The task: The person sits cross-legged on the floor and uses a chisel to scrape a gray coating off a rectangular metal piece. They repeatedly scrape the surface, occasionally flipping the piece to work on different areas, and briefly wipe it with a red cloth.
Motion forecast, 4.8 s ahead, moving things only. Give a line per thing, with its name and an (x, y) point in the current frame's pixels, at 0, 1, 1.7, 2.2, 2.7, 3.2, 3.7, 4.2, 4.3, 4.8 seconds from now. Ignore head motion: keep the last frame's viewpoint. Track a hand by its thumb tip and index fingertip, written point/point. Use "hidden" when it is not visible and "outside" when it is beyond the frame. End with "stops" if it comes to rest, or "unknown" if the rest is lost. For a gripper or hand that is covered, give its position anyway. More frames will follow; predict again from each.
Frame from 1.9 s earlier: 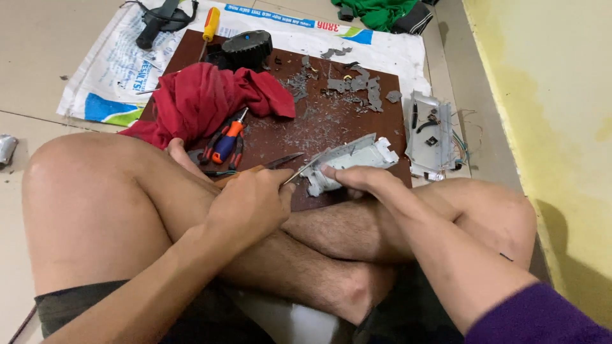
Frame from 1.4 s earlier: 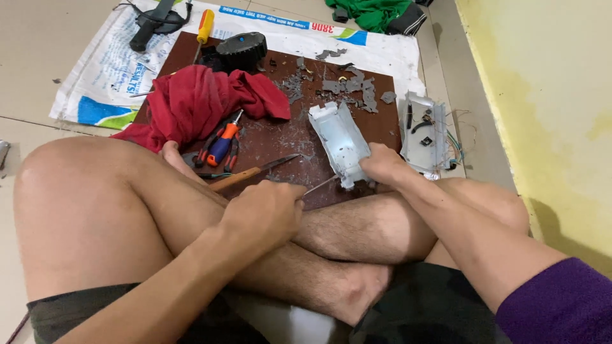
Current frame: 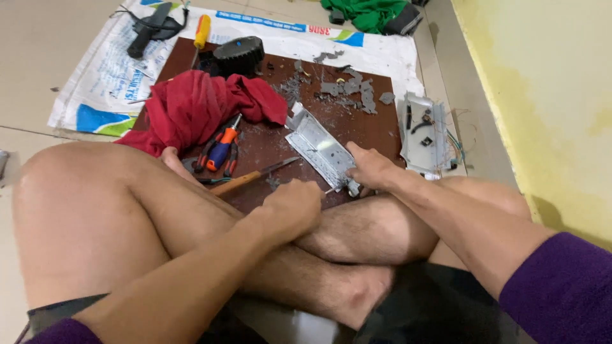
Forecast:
long screwdriver with dark blue handle: (325, 193) (325, 195) (324, 196) (318, 200) (318, 200) (317, 203) (321, 198) stops
left hand: (311, 215)/(310, 210) (309, 205)/(320, 205) (309, 206)/(319, 204) (304, 210)/(313, 211) (302, 206)/(312, 212) (296, 215)/(318, 186) (300, 214)/(317, 209) (309, 218)/(316, 212) (305, 220)/(314, 213) (308, 221)/(307, 212)

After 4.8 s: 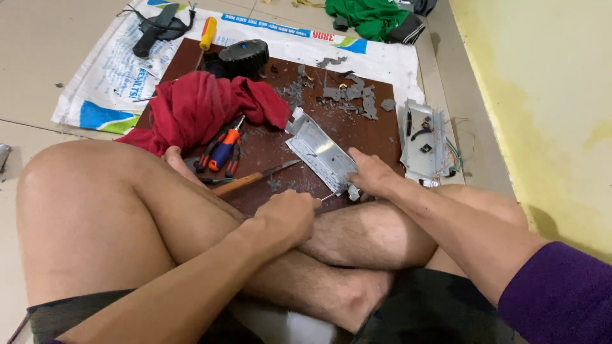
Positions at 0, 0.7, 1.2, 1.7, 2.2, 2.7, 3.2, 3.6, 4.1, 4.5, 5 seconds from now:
rectangular silver metal casing: (321, 153) (321, 155) (319, 154) (319, 154) (318, 156) (318, 156) (318, 154) (330, 144) (323, 144) (317, 143) (317, 145)
long screwdriver with dark blue handle: (323, 199) (324, 201) (309, 187) (327, 195) (331, 198) (332, 197) (333, 195) (247, 125) (244, 145) stops
wooden-handled chisel: (256, 177) (256, 177) (256, 177) (256, 177) (256, 177) (256, 177) (256, 177) (256, 177) (257, 161) (273, 167) (273, 169)
left hand: (309, 224)/(308, 215) (301, 220)/(304, 214) (281, 197)/(285, 200) (296, 211)/(295, 215) (297, 213)/(312, 208) (296, 204)/(299, 207) (295, 209)/(311, 208) (223, 145)/(236, 136) (279, 168)/(277, 166) (305, 173)/(301, 180) (302, 167)/(299, 176)

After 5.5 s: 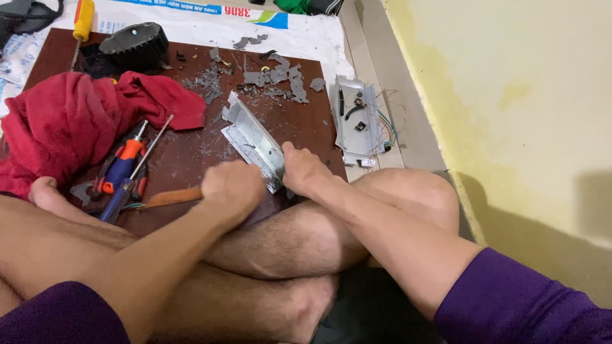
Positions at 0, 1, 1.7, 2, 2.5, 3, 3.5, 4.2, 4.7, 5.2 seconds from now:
wooden-handled chisel: (200, 193) (184, 181) (196, 182) (194, 185) (194, 182) (182, 171) (163, 146) (167, 162) (161, 173) (165, 174)
left hand: (243, 178)/(245, 187) (240, 168)/(231, 175) (239, 178)/(237, 185) (235, 175)/(235, 182) (247, 172)/(239, 181) (238, 161)/(226, 166) (222, 149)/(211, 149) (238, 161)/(220, 162) (227, 150)/(209, 156) (235, 172)/(216, 175)

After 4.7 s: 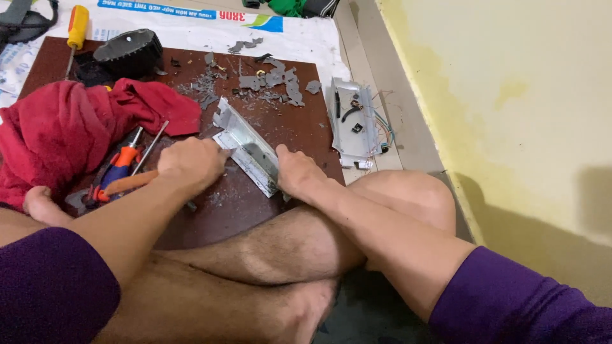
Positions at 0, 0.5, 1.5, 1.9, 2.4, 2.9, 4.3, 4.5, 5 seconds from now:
wooden-handled chisel: (157, 175) (161, 176) (180, 206) (176, 200) (191, 176) (198, 185) (199, 180) stops
left hand: (223, 152)/(206, 158) (231, 174)/(213, 177) (249, 193)/(237, 197) (244, 188)/(231, 191) (241, 178)/(235, 185) (245, 183)/(243, 191) (244, 180)/(242, 185) (243, 177)/(241, 184) (248, 182)/(244, 187)

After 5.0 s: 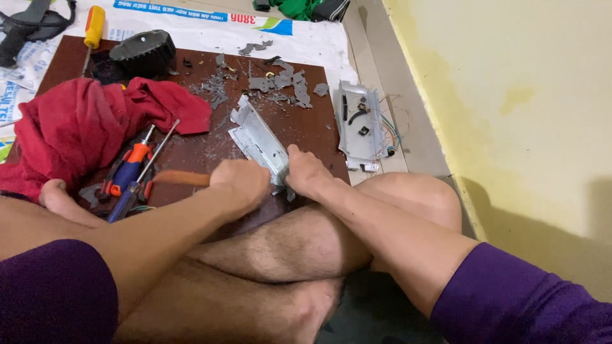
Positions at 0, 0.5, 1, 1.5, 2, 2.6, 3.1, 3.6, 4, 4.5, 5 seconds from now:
rectangular silver metal casing: (259, 142) (259, 144) (260, 140) (259, 144) (258, 142) (265, 142) (281, 142) (274, 138) (275, 143) (269, 138) (259, 138)
wooden-handled chisel: (208, 180) (201, 179) (206, 189) (200, 175) (208, 182) (217, 216) (184, 226) hidden hidden hidden hidden
left hand: (255, 182)/(250, 188) (247, 175)/(243, 181) (252, 183)/(249, 190) (242, 174)/(239, 179) (254, 184)/(249, 190) (261, 198)/(258, 202) (249, 189)/(248, 190) (245, 194)/(248, 199) (252, 189)/(238, 191) (250, 189)/(253, 195) (240, 185)/(240, 189)
right hand: (290, 176)/(294, 162) (291, 175)/(294, 163) (293, 170)/(294, 161) (288, 177)/(293, 162) (289, 174)/(293, 164) (294, 167)/(298, 158) (287, 162)/(295, 171) stops

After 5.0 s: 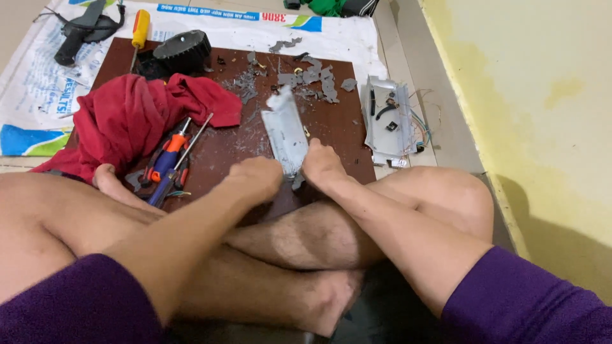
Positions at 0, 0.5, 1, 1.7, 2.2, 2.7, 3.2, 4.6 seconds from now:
rectangular silver metal casing: (286, 133) (270, 136) (266, 136) stops
wooden-handled chisel: hidden (219, 157) (237, 145) (230, 140) (224, 158) (241, 153) (226, 146) (234, 142)
left hand: (268, 178)/(267, 181) (259, 168)/(258, 174) (271, 170)/(266, 170) (267, 165)/(261, 167) (267, 171)/(263, 174) (282, 168)/(275, 172) (266, 167)/(261, 169) (273, 166)/(268, 167)
right hand: (311, 159)/(315, 152) (310, 173)/(308, 153) (305, 178)/(301, 158) stops

